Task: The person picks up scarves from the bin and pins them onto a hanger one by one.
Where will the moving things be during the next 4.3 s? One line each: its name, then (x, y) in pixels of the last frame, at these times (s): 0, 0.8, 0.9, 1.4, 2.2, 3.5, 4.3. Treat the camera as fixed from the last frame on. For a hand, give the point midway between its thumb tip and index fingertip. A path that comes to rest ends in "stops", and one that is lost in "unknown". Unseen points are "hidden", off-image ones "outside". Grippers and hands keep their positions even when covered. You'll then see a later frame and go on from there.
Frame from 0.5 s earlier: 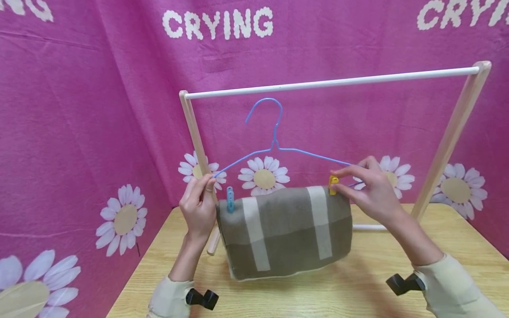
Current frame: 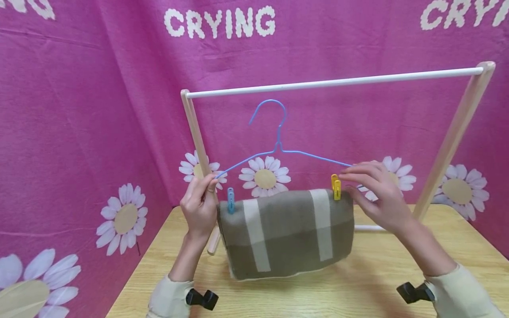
blue wire hanger: (278, 150) (288, 157) (289, 158) (300, 156) (312, 153) (340, 120) hidden
olive striped scarf: (288, 233) (296, 239) (298, 239) (303, 237) (308, 236) (329, 210) hidden
yellow clothespin: (336, 187) (348, 198) (349, 198) (356, 200) (366, 202) (392, 180) hidden
blue clothespin: (231, 201) (238, 205) (239, 205) (244, 201) (252, 197) (274, 160) hidden
left hand: (222, 177) (231, 182) (233, 182) (219, 179) (224, 204) (223, 201) unknown
right hand: (343, 182) (357, 178) (360, 177) (371, 177) (383, 177) (416, 155) unknown

